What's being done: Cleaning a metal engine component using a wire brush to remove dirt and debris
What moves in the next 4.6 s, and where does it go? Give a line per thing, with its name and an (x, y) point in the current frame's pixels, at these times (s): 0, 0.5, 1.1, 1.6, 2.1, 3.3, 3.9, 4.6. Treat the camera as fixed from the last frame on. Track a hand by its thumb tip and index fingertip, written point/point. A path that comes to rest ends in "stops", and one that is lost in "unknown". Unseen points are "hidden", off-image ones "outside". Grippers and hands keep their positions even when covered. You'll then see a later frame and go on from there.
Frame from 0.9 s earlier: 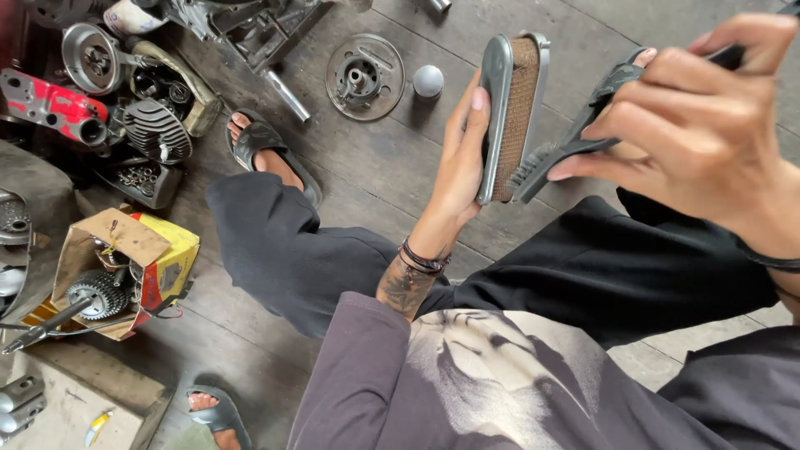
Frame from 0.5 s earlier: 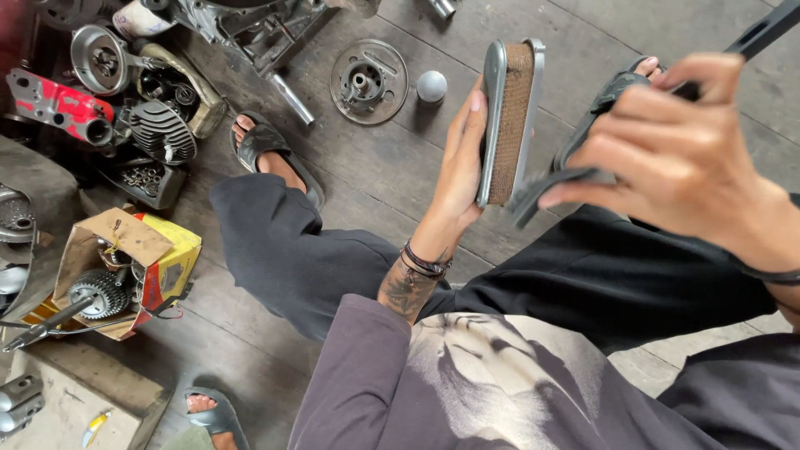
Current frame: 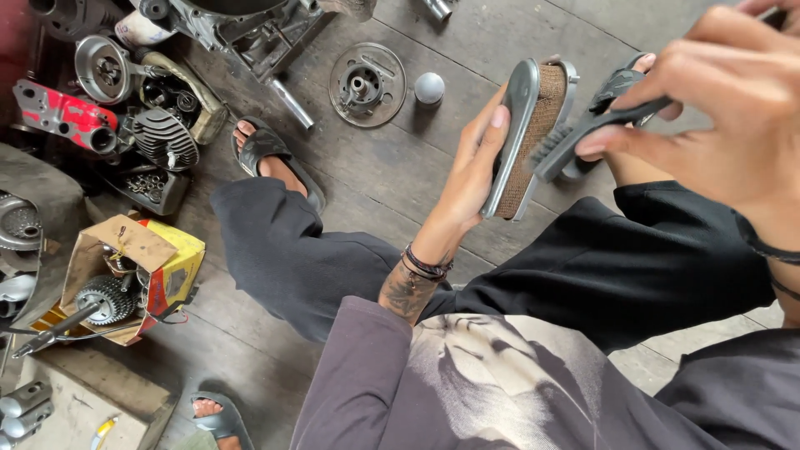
oval metal air filter: (530, 138) (541, 136) (523, 132) (462, 85) (408, 131) (451, 77) (453, 64) (457, 64)
black wire brush: (625, 115) (642, 71) (578, 138) (548, 95) (534, 74) hidden (513, 54) (512, 68)
spray can with grey cap: (429, 89) (429, 89) (429, 89) (429, 89) (429, 89) (488, 51) (480, 38) (480, 38)
left hand: (505, 109)/(527, 71) (521, 119)/(545, 71) (506, 106)/(535, 83) (474, 94)/(461, 55) (408, 129)/(393, 122) (451, 84)/(436, 73) (452, 77)/(437, 70) (395, 90)/(369, 59)
right hand: (570, 144)/(634, 111) (633, 63)/(668, 49) (530, 160)/(594, 126) outside/(650, 42) (517, 101)/(537, 94) (478, 69)/(501, 38) (500, 52)/(512, 45) (499, 71)/(506, 73)

